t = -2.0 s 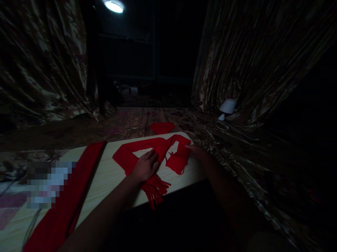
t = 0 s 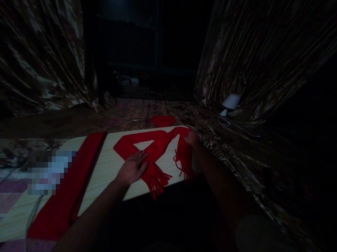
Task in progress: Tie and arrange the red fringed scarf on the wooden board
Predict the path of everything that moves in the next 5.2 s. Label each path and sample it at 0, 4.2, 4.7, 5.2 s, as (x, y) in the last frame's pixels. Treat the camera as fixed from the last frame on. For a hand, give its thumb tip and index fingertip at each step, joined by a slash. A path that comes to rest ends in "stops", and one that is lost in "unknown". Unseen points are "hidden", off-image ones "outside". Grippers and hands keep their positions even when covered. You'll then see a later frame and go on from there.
right hand: (184, 137)/(184, 135) (181, 131)/(178, 131) (177, 135)/(174, 136) (172, 131)/(169, 130)

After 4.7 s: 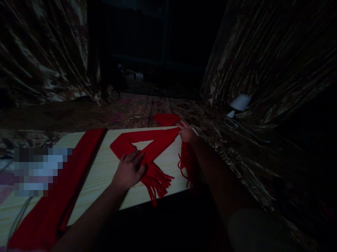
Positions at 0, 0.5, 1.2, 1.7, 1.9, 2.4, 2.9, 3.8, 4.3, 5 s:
right hand: (182, 136)/(179, 137) (177, 131)/(174, 131) (181, 130)/(181, 131) (191, 150)/(192, 148) (207, 137)/(205, 133) (195, 160)/(195, 156) unknown

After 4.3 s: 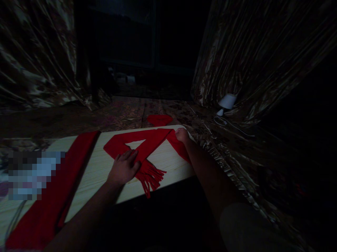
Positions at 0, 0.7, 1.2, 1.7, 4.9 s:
right hand: (177, 133)/(176, 134) (171, 134)/(172, 133) (173, 134)/(172, 132) (173, 136)/(179, 134) (181, 142)/(182, 140)

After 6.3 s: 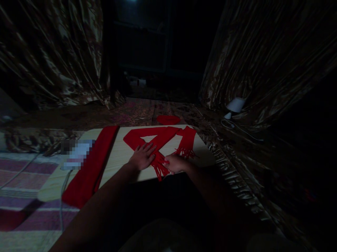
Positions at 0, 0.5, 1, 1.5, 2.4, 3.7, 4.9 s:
left hand: (154, 155)/(156, 146) (150, 152)/(154, 145) (151, 153)/(154, 146) (151, 153)/(154, 146) (151, 153)/(154, 146) (151, 153)/(154, 146) (150, 150)/(153, 143)
right hand: (165, 166)/(166, 168) (160, 171)/(156, 168) (163, 170)/(160, 170) (165, 168)/(162, 169) (167, 167)/(160, 163) (164, 162)/(157, 161) (172, 157)/(174, 152)

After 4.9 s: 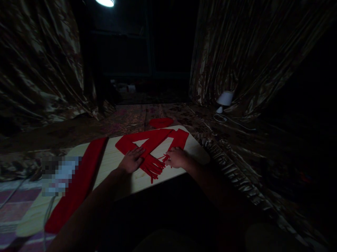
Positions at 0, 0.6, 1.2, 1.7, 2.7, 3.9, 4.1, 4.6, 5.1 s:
left hand: (142, 158)/(145, 150) (131, 157)/(132, 153) (132, 164)/(130, 158) stops
right hand: (165, 163)/(167, 156) (185, 144)/(185, 145) (185, 144)/(184, 144) (184, 145)/(183, 143) (183, 147)/(178, 146) (179, 150)/(175, 152) (179, 154)/(175, 156) (181, 154)/(174, 153) (177, 153)/(174, 151)

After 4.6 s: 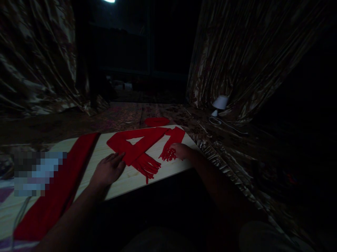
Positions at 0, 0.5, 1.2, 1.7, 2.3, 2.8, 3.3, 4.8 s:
right hand: (177, 153)/(170, 152) (173, 151)/(170, 149) (172, 156)/(170, 150) (170, 148)/(171, 150) (170, 159)/(167, 151) (177, 150)/(175, 152) (180, 158)/(174, 161) (186, 142)/(185, 141)

